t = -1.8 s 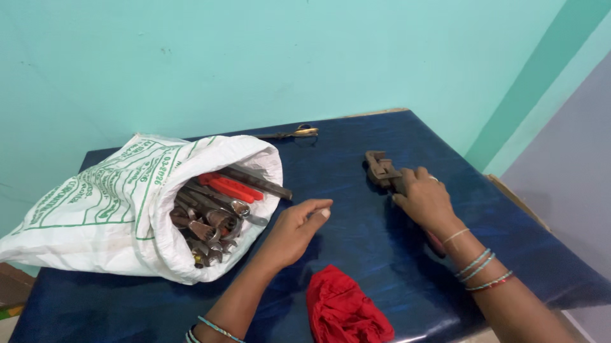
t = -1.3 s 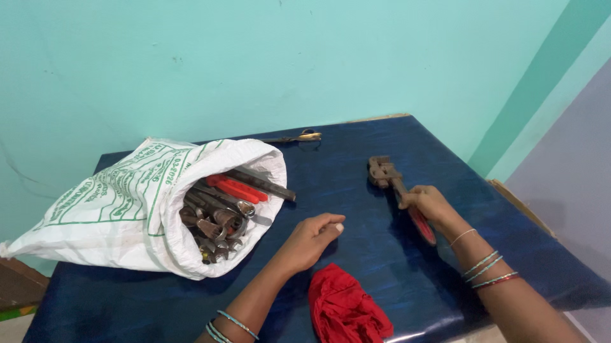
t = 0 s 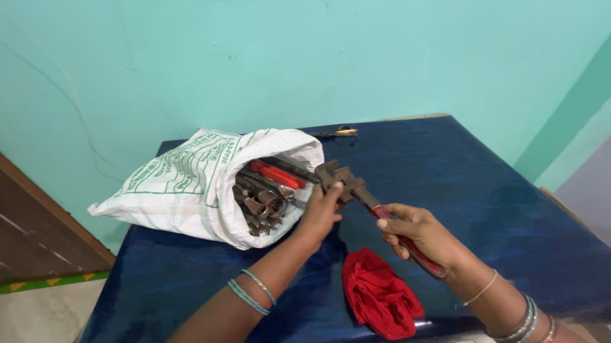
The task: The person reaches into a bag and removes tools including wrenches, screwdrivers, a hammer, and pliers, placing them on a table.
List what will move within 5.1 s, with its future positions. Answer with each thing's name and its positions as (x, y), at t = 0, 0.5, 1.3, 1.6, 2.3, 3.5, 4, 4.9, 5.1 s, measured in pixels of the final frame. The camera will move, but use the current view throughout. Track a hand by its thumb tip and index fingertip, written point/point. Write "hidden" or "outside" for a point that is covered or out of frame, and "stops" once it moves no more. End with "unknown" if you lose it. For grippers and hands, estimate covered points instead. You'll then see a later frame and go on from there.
red-handled pipe wrench: (374, 208) (291, 175) (277, 156) (278, 151) hidden (275, 139) stops
white sack with green print: (215, 188) (215, 188) (207, 179) (208, 179) (216, 173) (211, 178) stops
left hand: (338, 185)/(337, 184) (263, 178)/(260, 170) (225, 158)/(236, 159) (223, 156)/(238, 159) (251, 162)/(265, 159) (205, 194)/(221, 160) (205, 187)/(218, 159) (204, 177)/(212, 165) (206, 182)/(220, 155)
right hand: (380, 221)/(373, 214) (297, 189)/(296, 191) (272, 168)/(270, 163) (287, 172)/(285, 155) (282, 174)/(285, 169) (274, 151)/(249, 145) (271, 147)/(255, 139) (255, 172)/(255, 167) (259, 166)/(265, 163)

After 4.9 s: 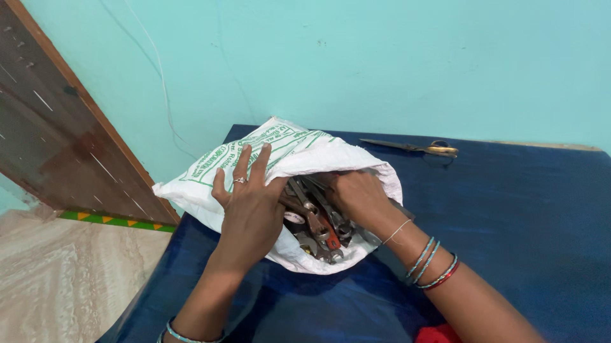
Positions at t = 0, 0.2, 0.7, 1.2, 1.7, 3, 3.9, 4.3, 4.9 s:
left hand: (274, 199)/(285, 185) (275, 205)/(296, 175) (270, 207)/(290, 177) (270, 215)/(292, 187) (278, 207)/(290, 181) (271, 208)/(291, 186) (272, 217)/(290, 189) (271, 220)/(290, 186) (269, 223)/(291, 188)
right hand: (331, 194)/(333, 186) (337, 187)/(344, 183) (336, 188)/(344, 181) (312, 216)/(303, 196) (338, 185)/(339, 181) (323, 209)/(315, 189) (311, 203)/(301, 187) (301, 211)/(294, 197) (318, 205)/(305, 190)

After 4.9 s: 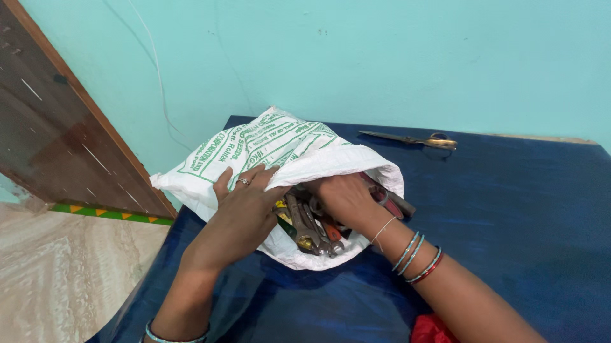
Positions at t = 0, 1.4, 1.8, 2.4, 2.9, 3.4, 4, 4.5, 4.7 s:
long green-handled screwdriver: hidden (309, 188) (439, 183) (446, 223) (457, 231) (459, 235) stops
small yellow screwdriver: hidden hidden hidden hidden hidden hidden hidden (291, 222) (302, 211)
left hand: (269, 214)/(291, 178) (267, 212)/(290, 182) (262, 236)/(281, 210) (280, 235)/(294, 208) (269, 236)/(285, 203) (261, 244)/(276, 219) (266, 237)/(281, 213) (266, 235)/(278, 209) (268, 234)/(283, 199)
right hand: (318, 196)/(306, 181) (349, 167)/(346, 153) (463, 108)/(443, 100) (417, 158)/(418, 158) (422, 172)/(431, 167) (345, 222)/(347, 220) (301, 247)/(308, 235) (309, 230)/(310, 218) (322, 209)/(329, 201)

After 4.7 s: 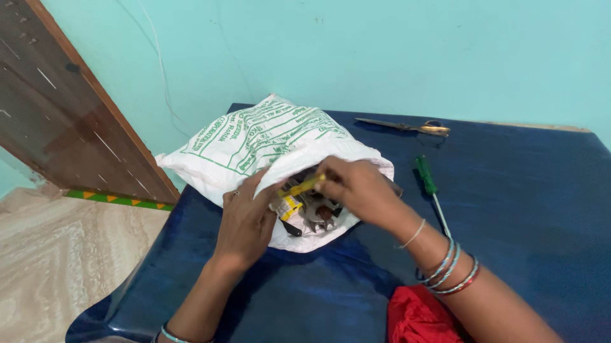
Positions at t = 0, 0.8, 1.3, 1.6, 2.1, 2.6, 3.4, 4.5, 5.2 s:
small yellow screwdriver: (301, 188) (433, 206) (413, 202) stops
black pliers: (291, 229) (291, 229) (291, 229) (291, 229) (291, 229) (291, 229) (291, 229) (438, 156) (423, 194)
left hand: (269, 211)/(283, 177) (284, 188)/(300, 166) (272, 187)/(285, 174) (274, 201)/(287, 178) (277, 196)/(291, 174) (274, 197)/(288, 171) (269, 204)/(290, 175) (282, 194)/(293, 171) (279, 195)/(292, 168)
right hand: (320, 188)/(326, 180) (427, 176)/(431, 180) (356, 202)/(355, 203) (310, 245)/(296, 244) (300, 215)/(287, 202) (295, 195)/(295, 182) (307, 217)/(301, 206) (435, 148)/(445, 144) (392, 190)/(400, 190)

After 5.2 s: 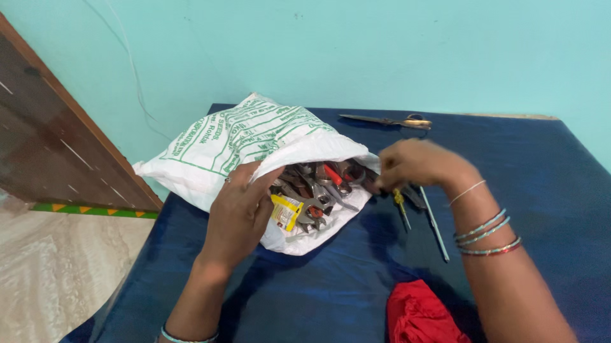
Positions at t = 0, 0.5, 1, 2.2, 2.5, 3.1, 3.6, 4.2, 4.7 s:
small yellow packet: (284, 212) (284, 212) (284, 212) (284, 212) (284, 212) (267, 191) (309, 175) (351, 158) (351, 158)
left hand: (268, 195)/(279, 167) (262, 203)/(280, 177) (264, 199)/(279, 174) (254, 191)/(267, 167) (253, 194)/(266, 167) (252, 193)/(266, 164) (274, 202)/(297, 179) (262, 205)/(267, 162) (256, 201)/(272, 172)
right hand: (379, 184)/(387, 184) (290, 231)/(272, 216) (278, 219)/(269, 211) (272, 164)/(271, 160) (270, 187)/(268, 175) (274, 214)/(268, 179) (341, 148)/(344, 141) (304, 180)/(293, 172) (301, 200)/(287, 181)

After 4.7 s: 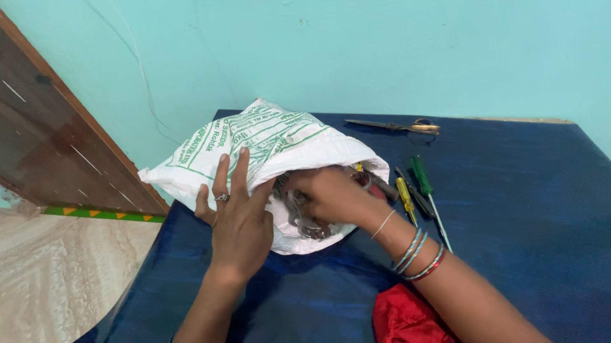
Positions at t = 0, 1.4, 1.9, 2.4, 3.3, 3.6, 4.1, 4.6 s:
left hand: (257, 208)/(274, 179) (260, 207)/(270, 185) (263, 209)/(269, 192) (260, 206)/(268, 183) stops
right hand: (304, 207)/(289, 188) (273, 172)/(267, 155) (251, 179)/(243, 153) (247, 179)/(237, 155) (264, 196)/(258, 187) (242, 185)/(236, 158) (268, 207)/(267, 194) (291, 221)/(288, 189)

